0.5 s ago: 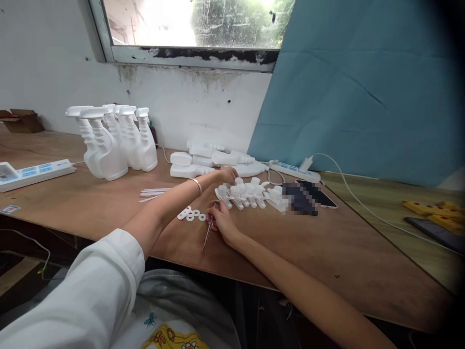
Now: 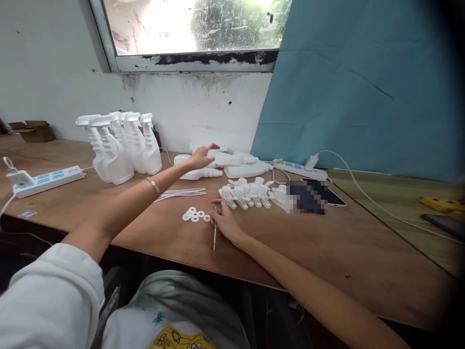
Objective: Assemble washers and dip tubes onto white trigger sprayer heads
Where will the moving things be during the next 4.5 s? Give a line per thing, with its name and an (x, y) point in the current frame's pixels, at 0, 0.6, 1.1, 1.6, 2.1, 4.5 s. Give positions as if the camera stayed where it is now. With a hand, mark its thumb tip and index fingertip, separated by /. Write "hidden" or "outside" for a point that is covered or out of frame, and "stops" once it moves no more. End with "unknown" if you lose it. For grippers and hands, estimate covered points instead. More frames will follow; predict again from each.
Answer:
white plastic spray bottle body: (118, 163) (118, 163) (117, 157) (121, 157) (125, 176) (163, 195)
white trigger sprayer head: (102, 122) (102, 122) (101, 121) (109, 120) (109, 133) (217, 207)
small thin screwdriver: (217, 225) (218, 223) (218, 222) (218, 223) (210, 217) (214, 229)
left hand: (211, 158)/(219, 149) (121, 166)/(100, 159) (126, 166)/(104, 163) (130, 164)/(114, 163) (135, 186)/(120, 181) unknown

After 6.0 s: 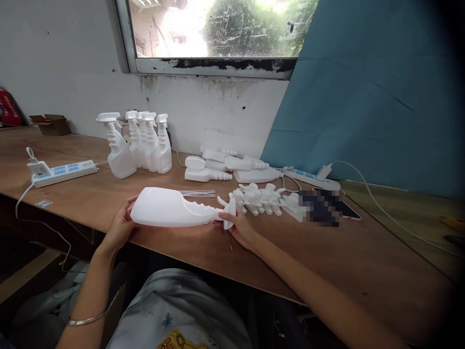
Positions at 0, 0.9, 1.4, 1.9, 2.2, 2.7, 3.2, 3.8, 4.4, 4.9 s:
white plastic spray bottle body: (169, 208) (162, 207) (124, 192) (109, 187) (111, 187) (114, 189) (116, 188) (129, 177) (181, 158) (196, 162)
thin white dip tube: hidden (210, 209) (191, 177) (191, 186) (191, 184) (189, 188) (189, 188) (187, 191) (194, 197) (193, 199)
left hand: (149, 218)/(142, 196) (133, 200)/(132, 203) (90, 208)/(97, 205) (87, 210)/(97, 202) (88, 209)/(96, 202) (95, 206)/(98, 205) (97, 205)/(101, 203) (119, 186)/(117, 181) (171, 160)/(166, 162) (185, 156)/(177, 159)
right hand: (218, 214)/(217, 209) (220, 212)/(220, 207) (227, 207)/(230, 199) (225, 209)/(228, 202) (225, 207)/(228, 201) (223, 208)/(226, 202) (223, 207)/(225, 201) (221, 209)/(223, 203) stops

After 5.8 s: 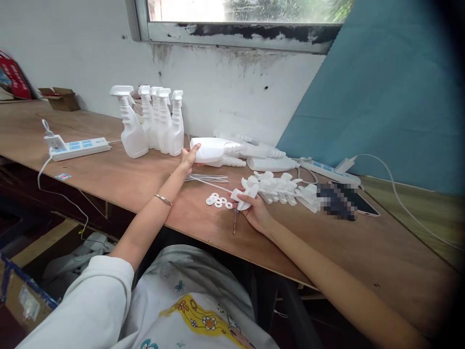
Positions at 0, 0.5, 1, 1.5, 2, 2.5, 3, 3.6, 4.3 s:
white plastic spray bottle body: (213, 150) (212, 149) (212, 149) (212, 150) (219, 154) (221, 160) stops
thin white dip tube: (211, 184) (211, 183) (210, 185) (210, 184) (211, 186) (211, 186) (211, 186) (210, 175) (209, 178)
left hand: (201, 143)/(192, 146) (200, 143)/(192, 147) (199, 143)/(191, 147) (201, 144)/(192, 147) (209, 152)/(201, 151) (211, 164)/(205, 153) (210, 162)/(199, 151) (238, 184)/(236, 185) (239, 193)/(238, 189)

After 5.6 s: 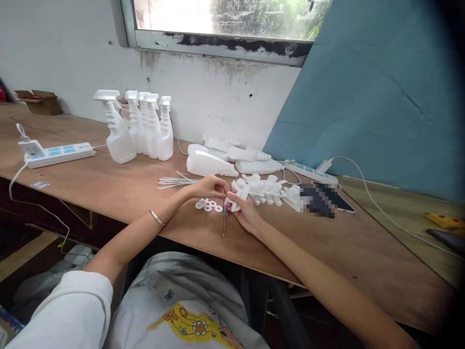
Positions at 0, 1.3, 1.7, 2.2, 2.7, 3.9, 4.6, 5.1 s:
thin white dip tube: (199, 184) (196, 185) (197, 185) (190, 179) (181, 174) (182, 183) stops
left hand: (228, 198)/(224, 197) (222, 199)/(229, 201) (219, 198)/(229, 200) (219, 183)/(226, 188) (217, 176)/(217, 175) (209, 187)/(205, 187) (216, 191)/(215, 179) (203, 187)/(211, 182)

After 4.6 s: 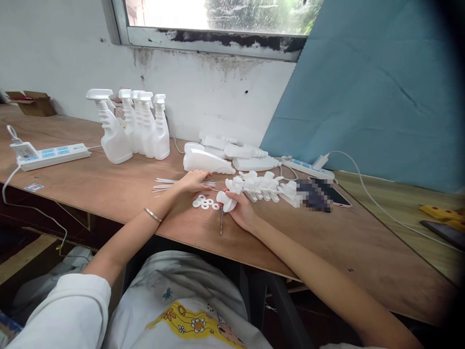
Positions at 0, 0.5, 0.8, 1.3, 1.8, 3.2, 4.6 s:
white trigger sprayer head: (227, 201) (226, 201) (224, 197) (224, 182) (219, 179) (217, 181) (217, 184)
small thin screwdriver: (221, 219) (221, 219) (221, 219) (221, 219) (222, 214) (222, 203) (236, 184)
left hand: (213, 189)/(212, 177) (200, 185)/(208, 180) (213, 184)/(217, 176) (225, 190)/(233, 183) (222, 186)/(224, 177) (220, 186)/(221, 180) (218, 190)/(221, 184)
right hand: (226, 192)/(226, 192) (226, 192)/(226, 192) (228, 190)/(227, 188) (223, 196)/(225, 184) (223, 202)/(229, 182) (220, 208)/(218, 207) (232, 191)/(238, 182)

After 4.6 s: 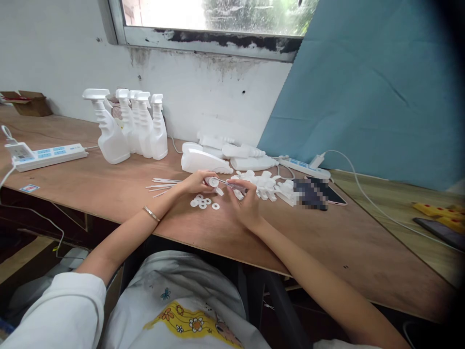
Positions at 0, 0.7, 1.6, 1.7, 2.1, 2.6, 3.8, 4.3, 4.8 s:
small thin screwdriver: (232, 183) (236, 182) (235, 183) (235, 183) (235, 183) (229, 189) (223, 190) (222, 192) (236, 180)
right hand: (229, 190)/(235, 182) (235, 185)/(245, 180) (233, 188)/(243, 184) (233, 188)/(242, 185) (234, 187)/(243, 185) (227, 193)/(230, 193) (225, 198)/(224, 201) (222, 198)/(222, 202) (236, 181)/(245, 180)

